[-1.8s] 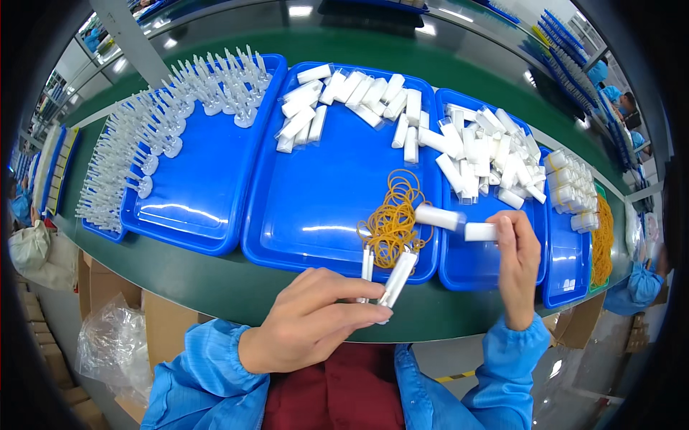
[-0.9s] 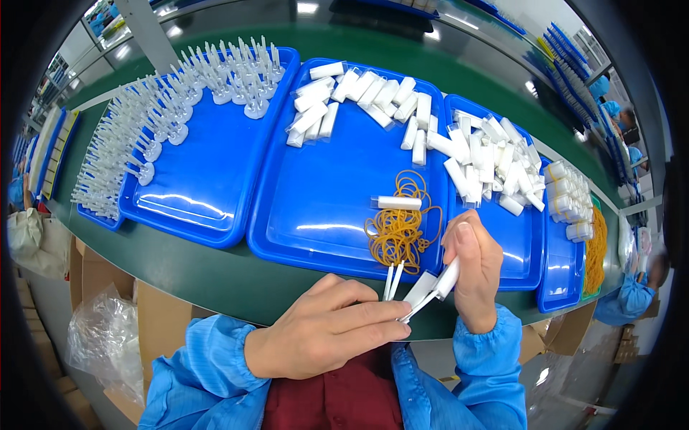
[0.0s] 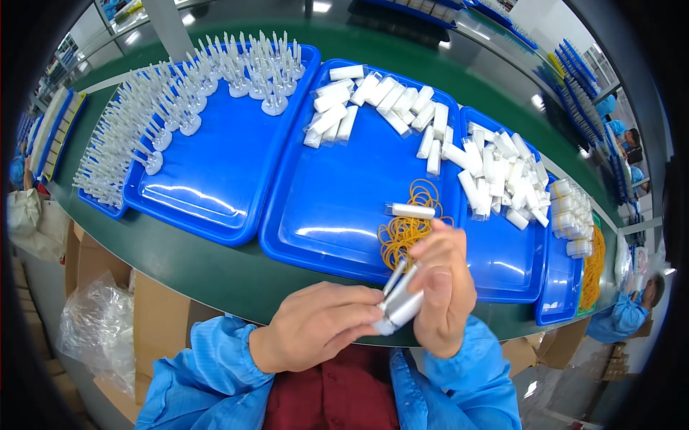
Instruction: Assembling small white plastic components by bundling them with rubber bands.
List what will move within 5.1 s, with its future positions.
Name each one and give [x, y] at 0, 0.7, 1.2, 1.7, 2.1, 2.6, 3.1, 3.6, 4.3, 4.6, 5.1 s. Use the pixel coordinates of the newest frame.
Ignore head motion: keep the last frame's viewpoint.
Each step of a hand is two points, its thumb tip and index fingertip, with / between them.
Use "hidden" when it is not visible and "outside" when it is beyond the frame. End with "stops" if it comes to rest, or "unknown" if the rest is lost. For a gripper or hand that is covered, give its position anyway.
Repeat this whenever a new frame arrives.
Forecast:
clear pronged base with white tubes: [396, 306] [382, 288] [382, 293] [302, 244] [332, 259] [346, 263] [352, 321] [362, 288] [419, 215] [433, 260] [464, 300]
white plastic tube: [411, 211] [442, 235] [415, 277] hidden hidden hidden hidden hidden hidden hidden hidden
white plastic tube: hidden hidden hidden hidden [381, 207] [374, 255] hidden hidden hidden hidden hidden
yellow rubber band: hidden hidden hidden hidden hidden hidden hidden [437, 235] [440, 224] [408, 271] [484, 190]
left hand: [374, 324]/[377, 306] [366, 329]/[387, 321] [364, 315]/[366, 294] [312, 273]/[306, 260] [328, 303]/[352, 297] [332, 301]/[337, 282] [366, 328]/[374, 301] [385, 312]/[367, 301] [434, 263]/[431, 244] [413, 274]/[421, 237] [457, 290]/[464, 248]
right hand: [423, 267]/[411, 277] [444, 218]/[444, 192] [375, 284]/[394, 239] [377, 158]/[371, 150] [376, 194]/[381, 163] [346, 276]/[365, 222] [336, 345]/[348, 277] [435, 251]/[456, 231] [456, 323]/[429, 220] [419, 292]/[406, 199] [505, 193]/[505, 134]

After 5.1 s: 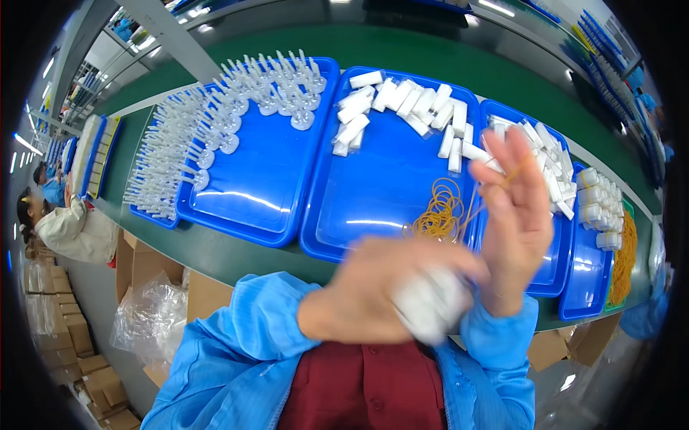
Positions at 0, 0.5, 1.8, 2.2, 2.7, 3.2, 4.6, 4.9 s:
clear pronged base with white tubes: [431, 303] [381, 282] [408, 270] [607, 262] [605, 241] stops
clear pronged plastic base: [303, 115] [303, 115] [303, 115] [303, 115] [303, 115] [273, 138] [400, 247] [383, 232]
white plastic tube: hidden hidden hidden hidden hidden [491, 185] [412, 245] [397, 227]
white plastic tube: hidden hidden hidden hidden hidden [482, 160] [466, 170] [445, 184]
yellow rubber band: [484, 199] [359, 294] hidden hidden hidden hidden hidden hidden
left hand: [455, 289]/[462, 253] [405, 296]/[405, 226] [388, 209]/[431, 226] [283, 153]/[284, 134] [290, 154]/[291, 146] [273, 163]/[279, 150] [382, 279]/[382, 263] [374, 264]/[373, 249]
right hand: [507, 199]/[510, 139] [411, 298]/[425, 241] [401, 287]/[415, 257] [607, 257]/[621, 252] [614, 247]/[620, 238] [494, 195]/[500, 179] [464, 188]/[476, 170] [451, 197]/[453, 160]

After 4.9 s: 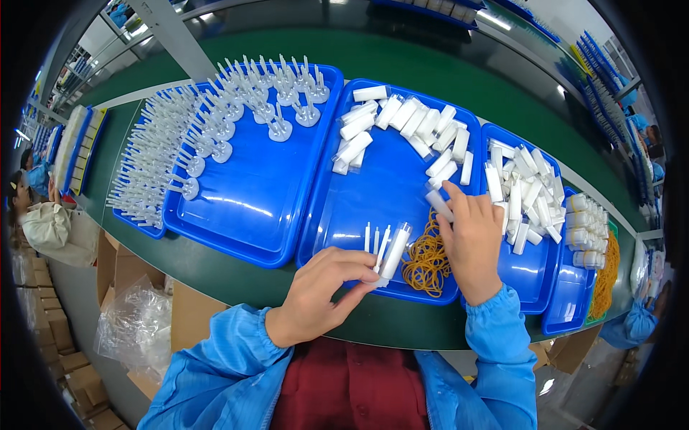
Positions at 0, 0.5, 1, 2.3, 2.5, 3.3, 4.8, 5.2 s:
clear pronged plastic base: [383, 258] [403, 274] [383, 254] [382, 263] [363, 249] [367, 256] [323, 264] [384, 232]
white plastic tube: [440, 205] [436, 235] [390, 246] hidden hidden hidden hidden hidden
white plastic tube: [444, 174] [444, 174] [444, 174] [390, 256] [377, 243] hidden hidden hidden
white plastic tube: [438, 163] [438, 163] [438, 163] [438, 163] [440, 168] [403, 199] hidden hidden
yellow rubber band: hidden hidden hidden hidden hidden hidden [439, 226] [429, 244]
left hand: [371, 286]/[372, 274] [380, 308]/[398, 300] [366, 282]/[365, 270] [368, 290]/[366, 277] [358, 276]/[358, 266] [354, 293]/[374, 281] [367, 276]/[348, 267] [424, 253]/[403, 240]
right hand: [445, 218]/[450, 183] [443, 229]/[441, 195] [432, 216]/[429, 194] [408, 228]/[399, 208] [444, 182]/[430, 164] [405, 198]/[404, 171] [445, 237]/[449, 229] [441, 249]/[445, 235]

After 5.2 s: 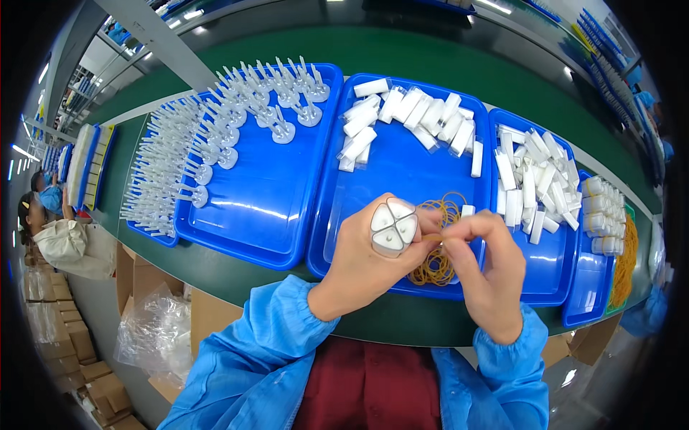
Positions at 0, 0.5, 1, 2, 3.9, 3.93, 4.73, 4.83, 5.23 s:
clear pronged plastic base: [393, 228] [380, 257] [405, 315] [401, 290] [604, 242] stops
clear pronged plastic base: [282, 128] [282, 128] [282, 128] [282, 128] [277, 114] [278, 108] [388, 255] [391, 254] [406, 285]
white plastic tube: [467, 218] [467, 218] [467, 218] [467, 218] [467, 218] [467, 218] [459, 227] [449, 244] [469, 255]
yellow rubber band: [439, 239] [377, 275] [490, 223] [433, 287] hidden hidden hidden hidden hidden
left hand: [435, 248]/[412, 235] [409, 291]/[401, 264] [431, 323]/[441, 254] [418, 309]/[408, 198] [289, 149]/[293, 136] [285, 140]/[290, 127] [387, 279]/[394, 264] [390, 279]/[398, 267] [396, 312]/[409, 301]
right hand: [451, 244]/[455, 229] [422, 300]/[431, 247] [436, 256]/[468, 175] [400, 331]/[423, 237] [551, 236]/[556, 226] [527, 231]/[532, 220] [466, 250]/[470, 226] [465, 255]/[466, 235] [483, 224]/[473, 222]

